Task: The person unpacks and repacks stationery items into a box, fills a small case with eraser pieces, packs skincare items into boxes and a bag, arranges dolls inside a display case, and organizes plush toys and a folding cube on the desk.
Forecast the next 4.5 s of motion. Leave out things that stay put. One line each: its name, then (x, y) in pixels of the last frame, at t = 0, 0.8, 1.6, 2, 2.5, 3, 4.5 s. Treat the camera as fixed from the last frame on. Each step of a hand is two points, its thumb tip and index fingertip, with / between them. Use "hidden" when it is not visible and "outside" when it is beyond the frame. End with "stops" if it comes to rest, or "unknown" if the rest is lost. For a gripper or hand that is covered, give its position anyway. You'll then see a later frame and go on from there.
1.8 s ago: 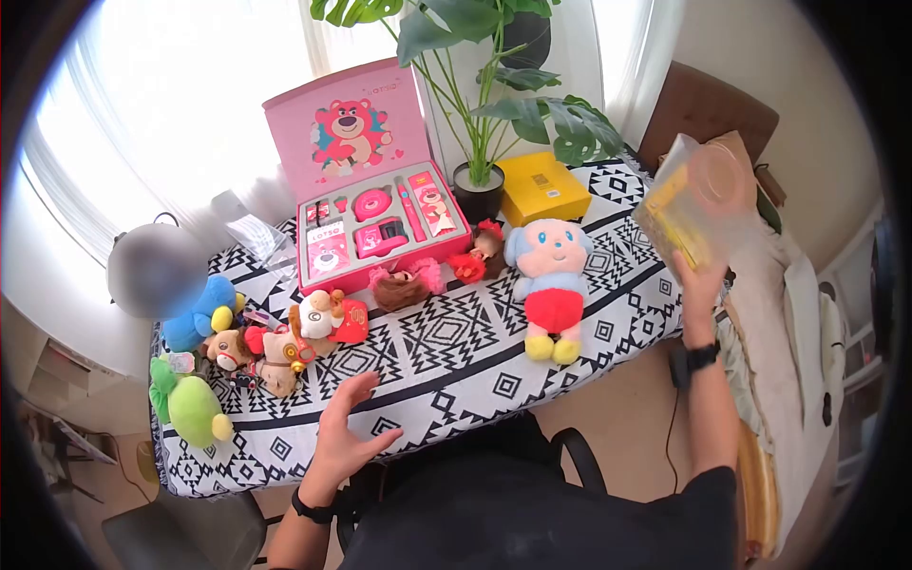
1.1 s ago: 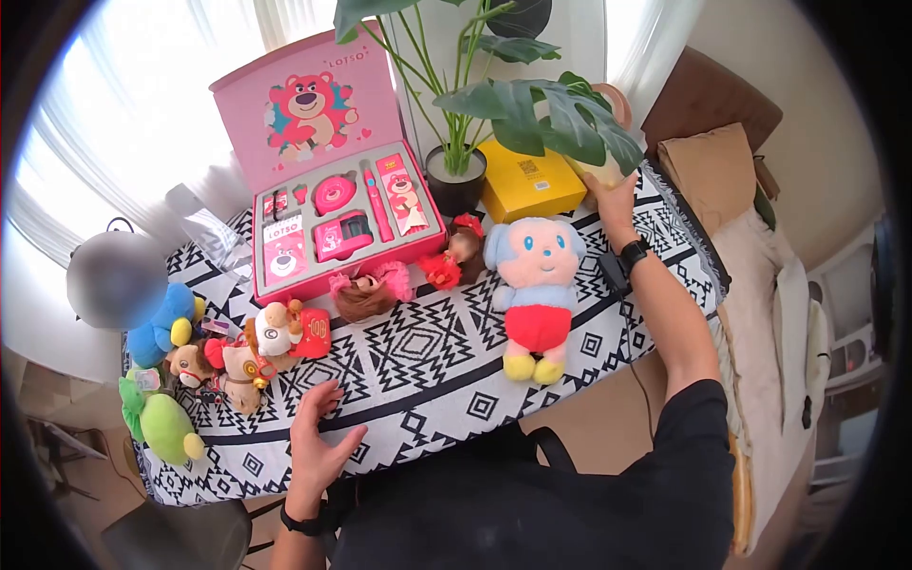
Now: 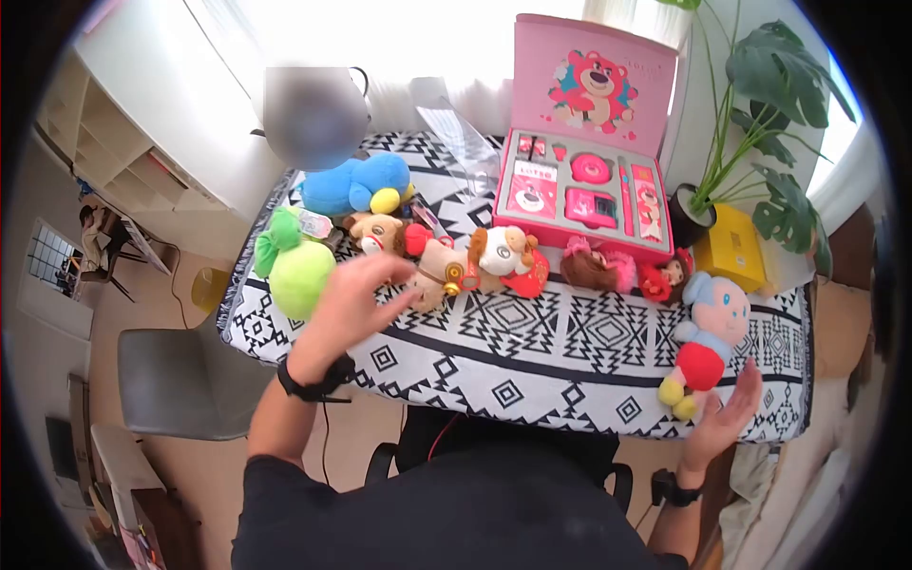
clear plastic display case: (456, 134) (466, 133) (564, 348) (563, 359) (577, 395) (580, 388) (580, 367)
left hand: (414, 289)/(411, 272) (473, 147)/(472, 153) (480, 379)/(490, 372) (487, 385)/(491, 376) (485, 355)/(488, 341) (510, 342)/(511, 336) (509, 367)/(510, 364)
right hand: (717, 386)/(757, 367) (611, 413)/(643, 387) (592, 407)/(635, 326) (599, 410)/(640, 335) (619, 436)/(654, 367) (617, 432)/(654, 365) (607, 412)/(649, 342)

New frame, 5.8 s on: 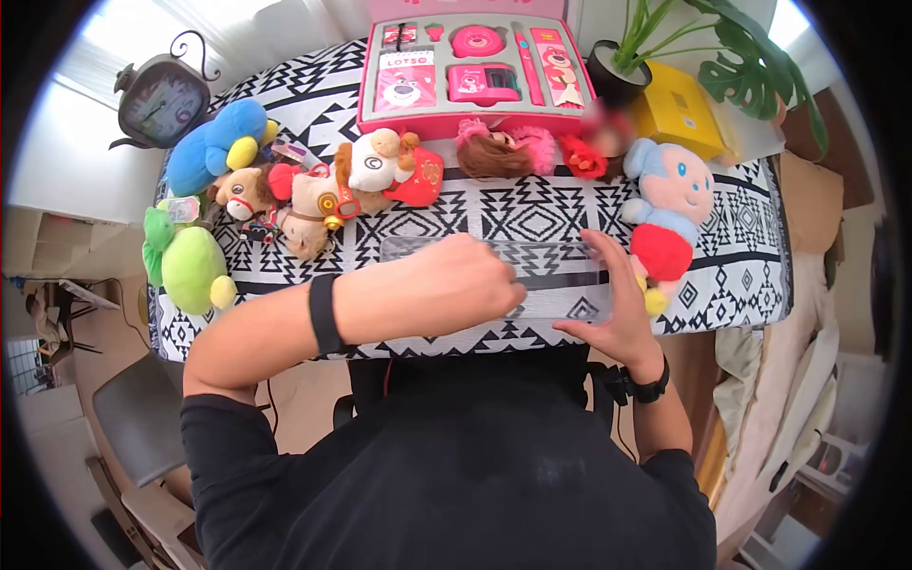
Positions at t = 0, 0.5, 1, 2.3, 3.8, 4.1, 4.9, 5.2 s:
clear plastic display case: (530, 278) (512, 280) (520, 279) (497, 281) (511, 319) stops
white and brown plush horse with red pouch: (388, 165) (388, 165) (392, 157) (420, 282) (414, 267) stops
doll in pink dress: (504, 151) (504, 151) (504, 151) (504, 151) (509, 152) (567, 139) (520, 223) (490, 244)
left hand: (480, 301)/(487, 293) (423, 199)/(436, 163) (378, 184)/(379, 123) (391, 308)/(438, 250) (475, 140)/(488, 129) (489, 124)/(512, 108) (519, 288)/(605, 160) (456, 250)/(490, 185)
right hand: (554, 327)/(589, 234) (555, 325)/(592, 235) (555, 323)/(592, 235) (554, 323)/(591, 233) (581, 331)/(635, 225) (638, 237)/(648, 155) (545, 259)/(559, 215) (528, 284)/(542, 243)

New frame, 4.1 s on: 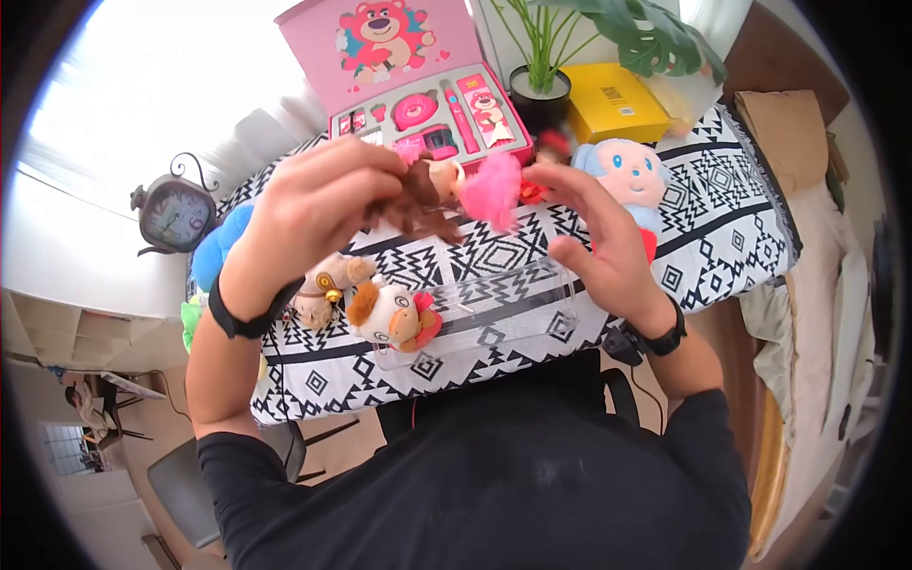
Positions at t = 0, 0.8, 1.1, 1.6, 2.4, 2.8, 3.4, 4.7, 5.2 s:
doll in pink dress: (456, 188) (432, 269) (425, 289) (423, 286) (422, 254) (442, 252) (431, 232) (450, 273) (436, 269)
left hand: (382, 203)/(389, 188) (432, 315)/(442, 205) (400, 298)/(404, 245) (402, 340)/(407, 245) (386, 266)/(403, 208) (409, 248)/(427, 198) (396, 239)/(408, 190) (416, 270)/(437, 213) (392, 258)/(417, 204)
right hand: (539, 246)/(539, 170) (463, 288)/(459, 251) (461, 312)/(453, 277) (467, 309)/(458, 276) (479, 288)/(466, 232) (441, 285)/(437, 252) (461, 253)/(462, 238) (427, 311)/(414, 270) (472, 327)/(459, 251)

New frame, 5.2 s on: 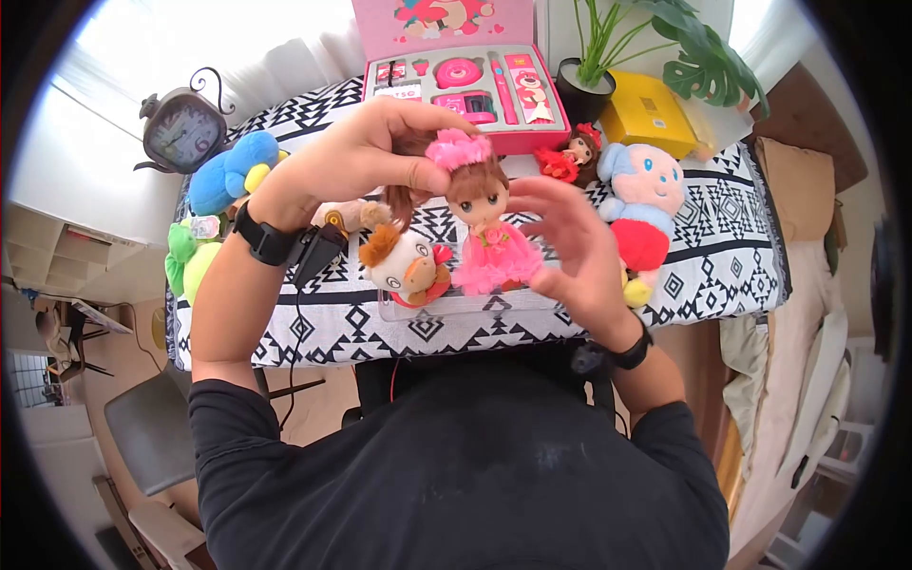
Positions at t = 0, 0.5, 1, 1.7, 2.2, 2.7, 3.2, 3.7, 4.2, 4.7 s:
doll in pink dress: (482, 217) (483, 215) (486, 216) (507, 265) (495, 270) stops
left hand: (445, 192)/(472, 149) (460, 179)/(485, 153) (458, 191)/(484, 152) (508, 244)/(535, 235) (482, 248)/(508, 236) (463, 257)/(519, 226) (489, 261)/(529, 250) (498, 264)/(518, 250) (477, 267)/(536, 249) (476, 259)/(539, 233)
right hand: (518, 277)/(510, 202) (497, 306)/(501, 262) (497, 309)/(505, 266) (574, 265)/(586, 254) (571, 265)/(584, 253) (569, 264)/(581, 252) (568, 269)/(580, 253) stops

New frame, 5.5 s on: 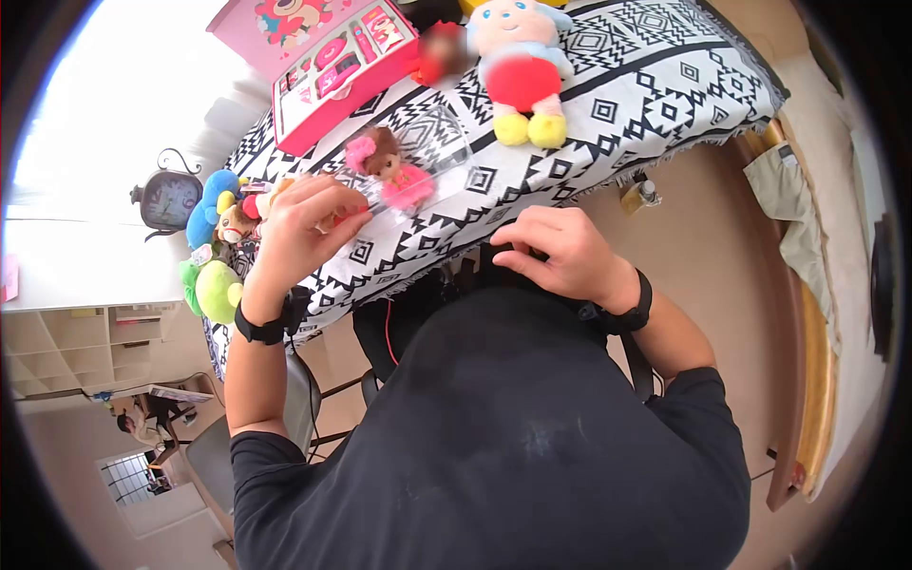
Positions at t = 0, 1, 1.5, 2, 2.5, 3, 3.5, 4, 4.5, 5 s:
doll in red dress: (439, 54) (439, 54) (434, 66) (437, 67) (369, 60) (322, 174) (336, 150) (349, 127) (351, 122) (351, 114)
left hand: (364, 216)/(359, 205) (319, 228)/(310, 248) (295, 243)/(294, 258) (293, 247)/(291, 263) (284, 242)/(266, 240) (294, 223)/(309, 130) (305, 151)/(302, 114) (292, 110)/(283, 101) (304, 150)/(284, 50) (310, 144)/(305, 86)
right hand: (501, 259)/(502, 241) (466, 175)/(456, 150) (445, 80)/(411, 64) (433, 66)/(425, 64) (367, 61)/(329, 56) (339, 171)/(313, 169) (349, 136)/(308, 105) (321, 139)/(324, 106) (339, 130)/(340, 104) (343, 115)/(330, 82)

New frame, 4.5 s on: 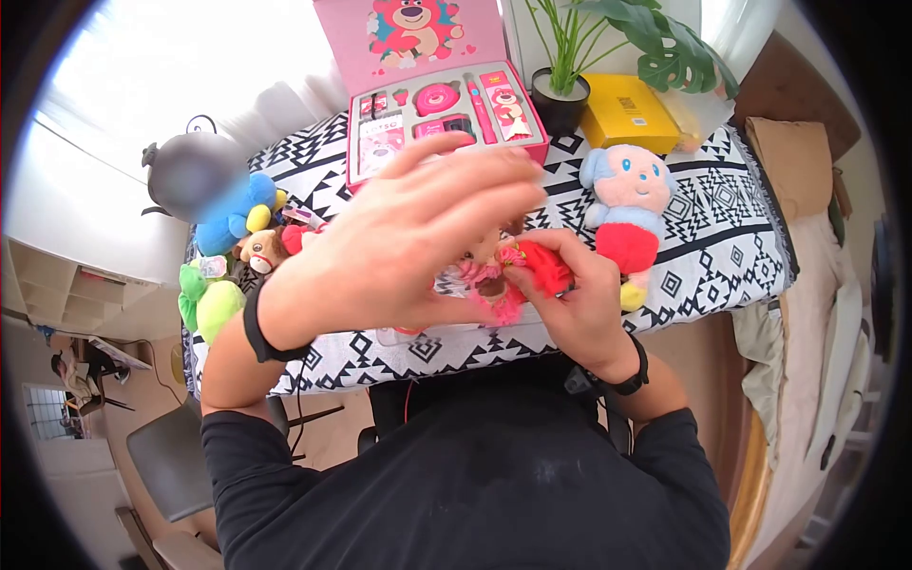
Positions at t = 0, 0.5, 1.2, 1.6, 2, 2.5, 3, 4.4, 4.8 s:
doll in red dress: (516, 261) (507, 241) (513, 228) (490, 194) (506, 218) (527, 220) (564, 229) (564, 218) (567, 216)
left hand: (484, 294)/(542, 183) (470, 270)/(492, 198) (466, 252)/(491, 183) (448, 222)/(472, 156) (461, 239)/(482, 176) (469, 230)/(515, 171) (513, 230)/(573, 186) (527, 222)/(565, 180) (529, 220)/(563, 180)
right hand: (510, 271)/(519, 240) (523, 260)/(529, 219) (519, 277)/(551, 194) (549, 269)/(572, 218) (548, 266)/(572, 224) (551, 278)/(570, 248) (568, 283)/(591, 264) (572, 283)/(582, 264) (566, 288)/(594, 267)

